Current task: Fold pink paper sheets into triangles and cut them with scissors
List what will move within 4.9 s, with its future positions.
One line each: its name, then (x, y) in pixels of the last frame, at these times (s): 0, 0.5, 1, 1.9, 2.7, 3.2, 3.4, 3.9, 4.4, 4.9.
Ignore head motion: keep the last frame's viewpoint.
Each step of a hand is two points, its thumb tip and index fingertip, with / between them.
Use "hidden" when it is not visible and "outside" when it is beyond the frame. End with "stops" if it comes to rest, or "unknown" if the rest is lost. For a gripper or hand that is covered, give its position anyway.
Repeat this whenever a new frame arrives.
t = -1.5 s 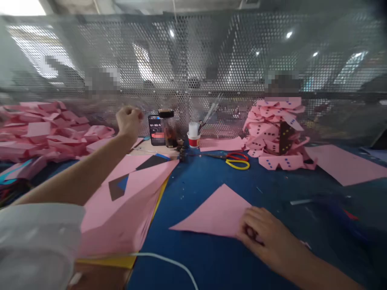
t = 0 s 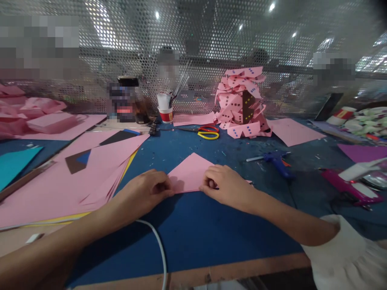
left hand: (173, 190)/(169, 193) (165, 191)/(161, 193) (159, 192)/(157, 193) (149, 194)/(146, 196) (189, 195)/(192, 193) (193, 187)/(192, 190) stops

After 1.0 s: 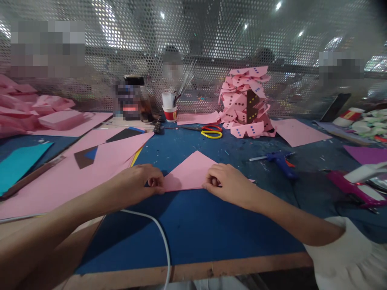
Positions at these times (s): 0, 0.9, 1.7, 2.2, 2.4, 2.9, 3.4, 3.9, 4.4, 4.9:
left hand: (163, 188)/(160, 189) (153, 190)/(150, 192) (193, 192)/(195, 190) (196, 185)/(195, 187) (196, 185)/(195, 187) (195, 186)/(196, 186) (195, 185)/(196, 187) (194, 185)/(195, 188) (197, 185)/(196, 186) (198, 185)/(195, 188)
right hand: (206, 184)/(211, 187) (206, 184)/(211, 188) (209, 184)/(211, 186) (206, 184)/(211, 186) (207, 183)/(211, 186) (208, 184)/(210, 186) (210, 184)/(212, 186) (213, 183)/(216, 186) (216, 183)/(219, 185) (220, 183)/(221, 185)

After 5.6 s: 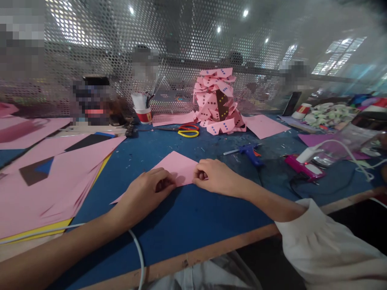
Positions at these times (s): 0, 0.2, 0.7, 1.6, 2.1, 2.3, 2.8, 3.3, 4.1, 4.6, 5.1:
right hand: (197, 179)/(198, 181) (198, 180)/(199, 182) (198, 181)/(198, 181) (201, 180)/(201, 181) (203, 179)/(204, 180) (205, 179)/(205, 180) (207, 177)/(207, 179) (210, 176)/(212, 179) (216, 175)/(217, 178) (217, 175)/(218, 177) (221, 174)/(221, 177)

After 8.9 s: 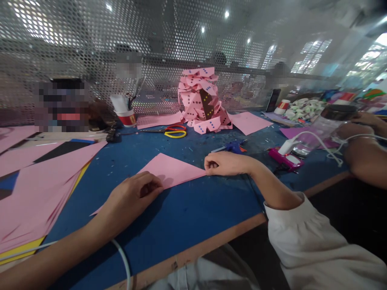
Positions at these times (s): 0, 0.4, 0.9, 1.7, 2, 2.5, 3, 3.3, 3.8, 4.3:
left hand: (163, 188)/(160, 188) (162, 187)/(160, 188) (163, 188)/(160, 188) (163, 187)/(160, 188) (163, 188)/(160, 188) (161, 188)/(157, 192) (160, 187)/(154, 193) (158, 188)/(153, 192) (155, 189)/(154, 192) (152, 194)/(154, 195)
right hand: (210, 173)/(210, 174) (209, 175)/(208, 173) (208, 173)/(208, 173) (208, 174)/(207, 173) (202, 172)/(201, 171) (178, 183)/(184, 179) (178, 182)/(184, 180) (179, 182)/(184, 180) (178, 182)/(184, 181) (180, 181)/(183, 183)

